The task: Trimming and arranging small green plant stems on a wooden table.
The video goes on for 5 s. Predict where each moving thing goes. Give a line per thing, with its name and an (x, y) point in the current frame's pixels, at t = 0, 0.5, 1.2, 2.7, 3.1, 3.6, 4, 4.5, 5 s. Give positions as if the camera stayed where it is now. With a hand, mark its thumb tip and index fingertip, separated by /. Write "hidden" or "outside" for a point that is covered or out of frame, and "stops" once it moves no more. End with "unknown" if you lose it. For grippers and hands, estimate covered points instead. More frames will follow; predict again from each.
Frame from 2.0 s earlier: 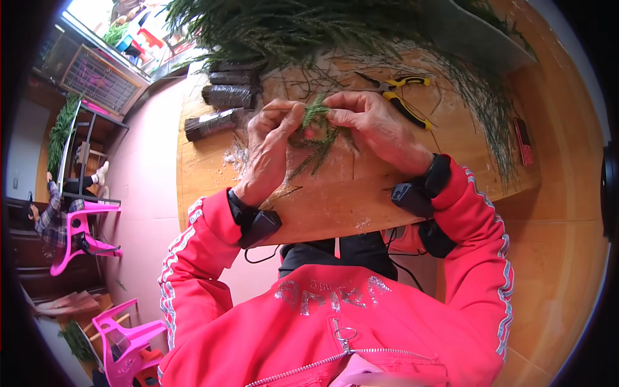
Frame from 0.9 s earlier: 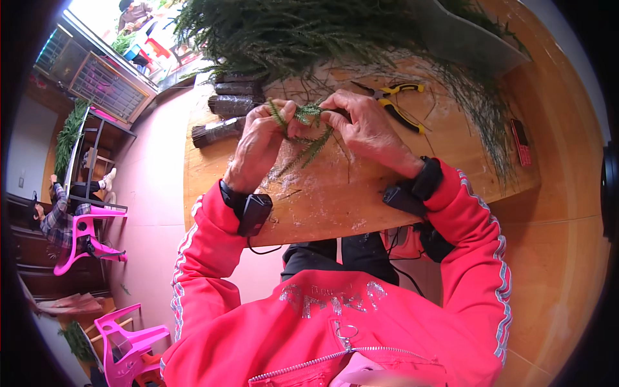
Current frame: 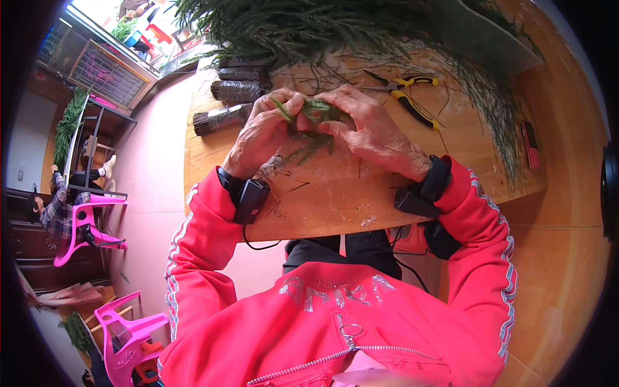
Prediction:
small green plant sprig: (315, 114) (314, 120) (325, 98) (297, 75) (317, 87) (321, 91) (324, 78) (303, 79) (302, 82)
yellow and black pliers: (399, 89) (399, 89) (399, 89) (399, 89) (403, 89) (407, 89) (411, 83) (399, 59) (356, 59)
left hand: (296, 96)/(296, 106) (301, 102)/(307, 113) (290, 90)/(311, 89) (282, 84)/(299, 76) (289, 86)/(306, 87) (295, 87)/(313, 84) (299, 79)/(311, 65) (287, 78)/(295, 62) (294, 85)/(301, 72)
right hand: (328, 122)/(322, 93) (336, 122)/(335, 116) (341, 103)/(342, 105) (403, 76)/(398, 69) (370, 83)/(368, 69) (418, 104)/(412, 70) (420, 92)/(414, 68) (412, 79)/(406, 63) (365, 75)/(361, 53)

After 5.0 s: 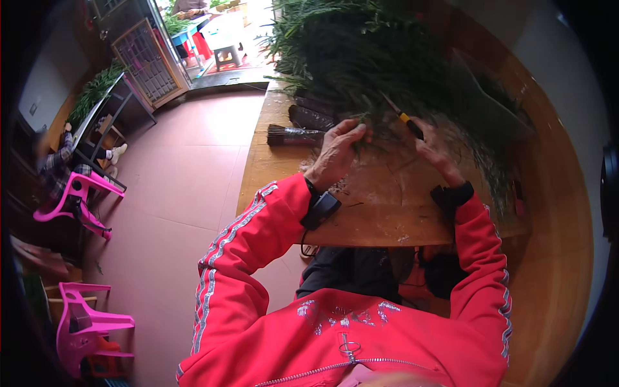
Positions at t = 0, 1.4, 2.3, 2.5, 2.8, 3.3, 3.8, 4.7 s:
yellow and black pliers: (406, 119) (381, 133) (384, 131) (382, 134) (378, 136) (385, 135) (380, 134) (382, 139)
left hand: (364, 126)/(369, 118) (362, 131)/(369, 143) (368, 133)/(376, 142) (368, 134)/(375, 143) (369, 137)/(373, 146) (370, 136)/(378, 142) (365, 135)/(372, 142) (371, 137)/(374, 152)
right hand: (408, 132)/(408, 116) (397, 148)/(385, 130) (401, 154)/(385, 135) (400, 153)/(384, 131) (400, 152)/(386, 128) (390, 153)/(383, 136) (391, 149)/(383, 128) (385, 150)/(380, 126)

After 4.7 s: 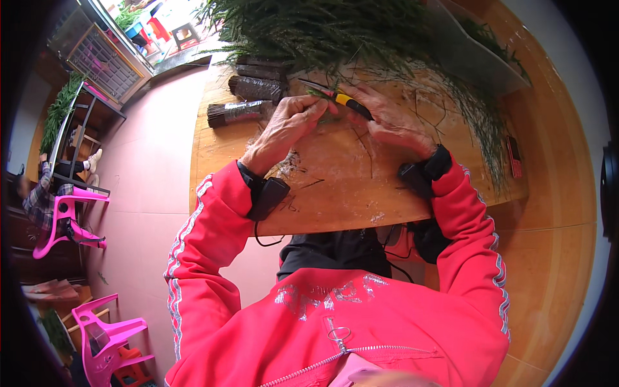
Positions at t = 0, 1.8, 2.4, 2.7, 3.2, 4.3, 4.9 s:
small green plant sprig: (321, 97) (311, 100) (313, 97) (315, 101) (314, 98) (313, 82) (320, 86)
yellow and black pliers: (343, 100) (340, 107) (344, 103) (346, 104) (344, 104) (359, 103) (356, 104)
left hand: (326, 101)/(334, 117) (326, 106)/(326, 120) (330, 106)/(337, 116) (330, 109)/(335, 118) (327, 107)/(332, 118) (308, 90)/(325, 100) (313, 97)/(328, 103)
right hand: (349, 113)/(338, 85) (352, 123)/(343, 94) (355, 116)/(346, 90) (348, 117)/(343, 89) (345, 116)/(342, 93) (363, 117)/(350, 99) (358, 118)/(351, 103)

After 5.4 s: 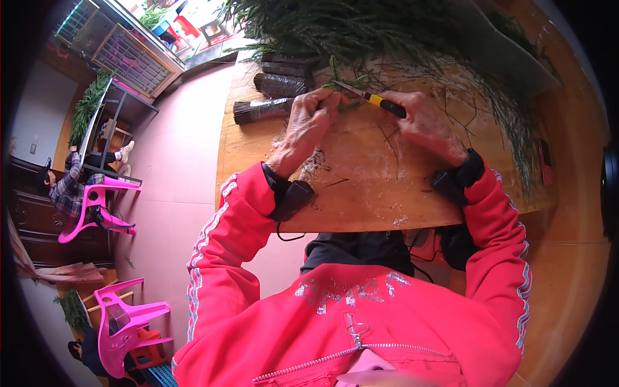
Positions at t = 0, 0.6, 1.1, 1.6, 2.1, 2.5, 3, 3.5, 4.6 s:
small green plant sprig: (340, 87) (339, 83) (341, 85) (325, 79) (299, 76) (293, 72) (307, 69) (327, 74) (493, 15)
yellow and black pliers: (375, 100) (380, 103) (380, 99) (385, 103) (400, 93) (430, 84) (443, 88) stops
left hand: (337, 95)/(346, 105) (338, 100)/(339, 106) (338, 95)/(351, 99) (312, 80)/(335, 84) (281, 72)/(301, 73) (269, 73)/(285, 62) (308, 84)/(317, 58) (322, 93)/(332, 75) (337, 105)/(350, 107)
right hand: (394, 114)/(380, 98) (388, 119)/(380, 105) (385, 118)/(379, 98) (390, 120)/(382, 96) (396, 105)/(393, 84) (423, 90)/(436, 73) (409, 87)/(405, 77) (344, 98)/(339, 91) (489, 17)/(494, 20)

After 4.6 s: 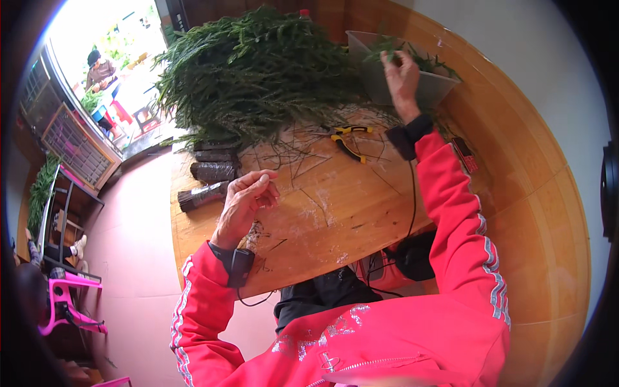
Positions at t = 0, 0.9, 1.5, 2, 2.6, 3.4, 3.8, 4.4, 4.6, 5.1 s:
branched green plant sprig: hidden hidden hidden hidden hidden (301, 115) (317, 127) (307, 133) (305, 143) (311, 148)
left hand: (264, 176)/(275, 174) (269, 169)/(280, 169) (269, 172)/(279, 169) (193, 142)/(192, 126) (191, 125)/(198, 122) (273, 169)/(277, 163) (276, 178)/(282, 171) (259, 144)/(270, 137) (257, 147)/(270, 144) (263, 149)/(277, 148)
right hand: (382, 54)/(387, 54) (303, 92)/(303, 85) (279, 86)/(277, 83) (278, 103)/(272, 104) (283, 133)/(276, 137) (302, 122)/(303, 127) (317, 123)/(316, 120) (319, 121)/(318, 121) (323, 119)/(320, 120) (320, 123)/(317, 121)

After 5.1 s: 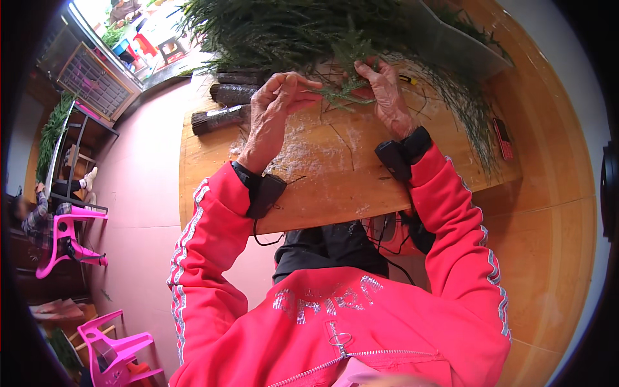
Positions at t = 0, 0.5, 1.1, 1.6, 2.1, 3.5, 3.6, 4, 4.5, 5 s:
branched green plant sprig: (344, 85) (332, 97) (330, 83) (313, 98) (345, 79) (309, 82) (306, 88) (305, 94) (319, 106) (324, 110)
left hand: (290, 76)/(306, 78) (284, 78)/(304, 81) (273, 71)/(290, 70) (295, 80)/(308, 80) (308, 86)/(319, 90) (270, 68)/(285, 63) (270, 71)/(287, 70) (268, 75)/(282, 80) (295, 80)/(311, 81) (309, 93)/(321, 105)
right hand: (357, 62)/(354, 59) (340, 71)/(340, 67) (347, 66)/(355, 61) (317, 85)/(312, 76) (363, 49)/(351, 47) (367, 68)/(359, 67) (365, 70)/(357, 68) (361, 66)/(350, 65) (357, 63)/(338, 59) (337, 81)/(328, 80)

